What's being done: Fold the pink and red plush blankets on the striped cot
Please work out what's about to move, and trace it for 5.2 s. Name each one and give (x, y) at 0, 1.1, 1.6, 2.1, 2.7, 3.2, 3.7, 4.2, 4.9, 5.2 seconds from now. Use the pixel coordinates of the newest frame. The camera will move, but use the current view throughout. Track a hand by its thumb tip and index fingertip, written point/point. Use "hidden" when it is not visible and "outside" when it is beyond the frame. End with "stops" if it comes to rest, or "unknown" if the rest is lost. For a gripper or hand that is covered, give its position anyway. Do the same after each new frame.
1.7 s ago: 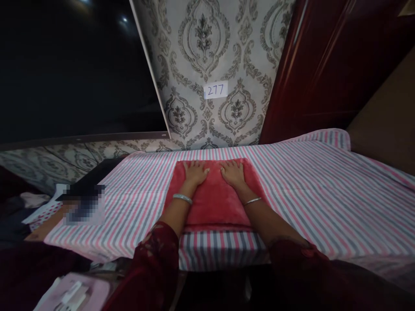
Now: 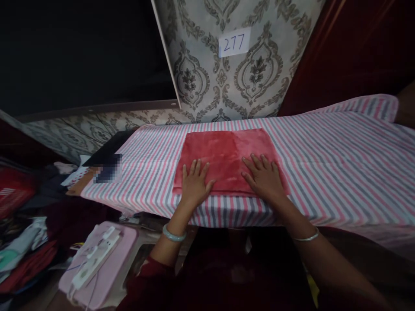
folded pink-red plush blanket: (229, 160) (234, 148) (233, 154) (232, 157) (235, 157) (232, 161) (231, 158) stops
left hand: (214, 181)/(209, 164) (182, 158)/(182, 139) (189, 137)/(180, 127) (198, 151)/(194, 153) (205, 147)/(194, 136) (197, 151)/(190, 148) (198, 134)/(190, 128) (223, 131)/(219, 124) (222, 137)/(217, 130) (202, 137)/(199, 132)
right hand: (243, 172)/(242, 159) (209, 158)/(200, 139) unknown

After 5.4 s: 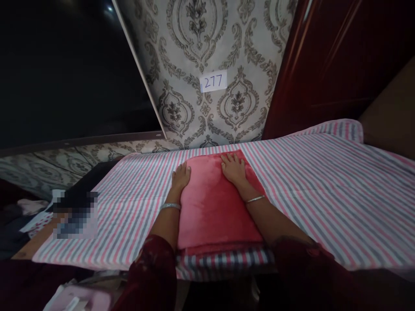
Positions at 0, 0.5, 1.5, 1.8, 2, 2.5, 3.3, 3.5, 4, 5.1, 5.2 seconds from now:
left hand: (189, 168)/(187, 163) (228, 197)/(221, 181) (214, 175)/(210, 162) (219, 166)/(214, 157) (218, 166)/(212, 158) (192, 163)/(184, 159) (214, 170)/(206, 162) (212, 170)/(206, 161) (213, 170)/(207, 161) (241, 214)/(236, 193) (243, 221)/(238, 200)
right hand: (222, 163)/(221, 156) (229, 183)/(226, 172) (236, 157)/(230, 148) (225, 163)/(223, 156) (225, 165)/(223, 157) (225, 164)/(223, 157) (227, 160)/(227, 154) (216, 169)/(213, 163) (249, 169)/(247, 162) (245, 204)/(239, 188) (241, 207)/(235, 191)

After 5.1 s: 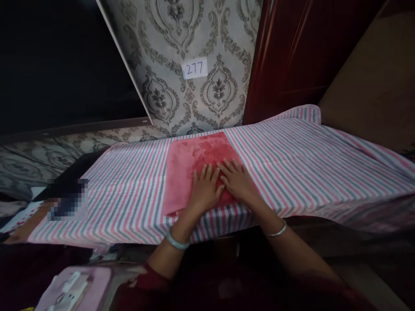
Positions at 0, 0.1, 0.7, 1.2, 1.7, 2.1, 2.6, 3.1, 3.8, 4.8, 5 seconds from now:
left hand: (220, 182)/(216, 167) (222, 188)/(218, 173) (183, 203)/(178, 188) (201, 146)/(200, 139) (200, 148)/(194, 143) (179, 147)/(173, 146) (191, 143)/(188, 139) (194, 147)/(192, 141) (179, 147)/(173, 144) (200, 172)/(197, 161) (200, 171)/(197, 160)
right hand: (224, 175)/(219, 163) (221, 178)/(216, 167) (222, 180)/(217, 168) (209, 137)/(204, 130) (207, 147)/(206, 141) (206, 146)/(205, 141) (197, 143)/(194, 140) (210, 139)/(211, 137) (210, 140)/(211, 138) (203, 166)/(201, 157) (216, 165)/(216, 155)

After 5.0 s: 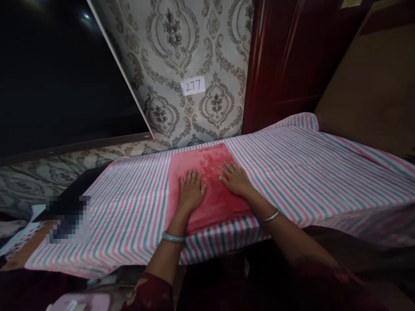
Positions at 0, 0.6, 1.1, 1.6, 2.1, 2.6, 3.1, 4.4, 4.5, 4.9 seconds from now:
left hand: (203, 183)/(200, 172) (204, 182)/(202, 171) (179, 206)/(170, 194) (187, 226)/(174, 203) (193, 229)/(187, 211) (194, 226)/(190, 213) (188, 227)/(191, 221) (195, 230)/(198, 217) (201, 229)/(199, 208) (206, 230)/(206, 210)
right hand: (219, 177)/(219, 167) (244, 184)/(243, 174) (249, 189)/(248, 176) (254, 198)/(251, 182) (249, 210)/(245, 189) (247, 203)/(238, 198) (247, 212)/(238, 201) (238, 216)/(231, 199) (231, 216)/(224, 196) (225, 224)/(216, 206)

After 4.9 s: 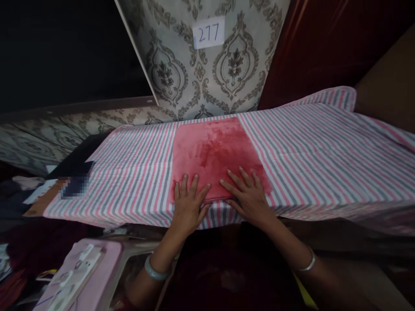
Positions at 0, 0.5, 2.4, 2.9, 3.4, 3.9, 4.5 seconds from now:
folded pink-red plush blanket: (215, 157) (215, 157) hidden (218, 164) stops
left hand: (208, 202)/(210, 184) (179, 192)/(169, 178) unknown

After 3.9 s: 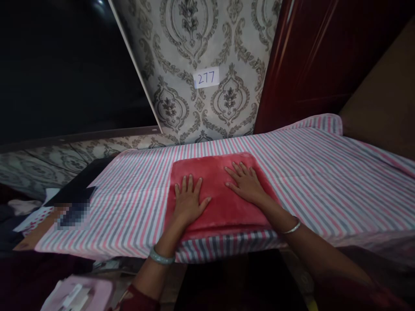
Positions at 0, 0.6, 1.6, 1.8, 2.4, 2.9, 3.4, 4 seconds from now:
left hand: (209, 197)/(201, 179) (200, 159)/(194, 154) (198, 162)/(192, 160) (201, 160)/(193, 153) unknown
right hand: (225, 183)/(225, 169) (227, 151)/(228, 151) (229, 155)/(230, 156) (225, 156)/(223, 149) (218, 181)/(216, 169) (268, 201)/(264, 186) (275, 199)/(274, 188) (278, 220)/(279, 194)

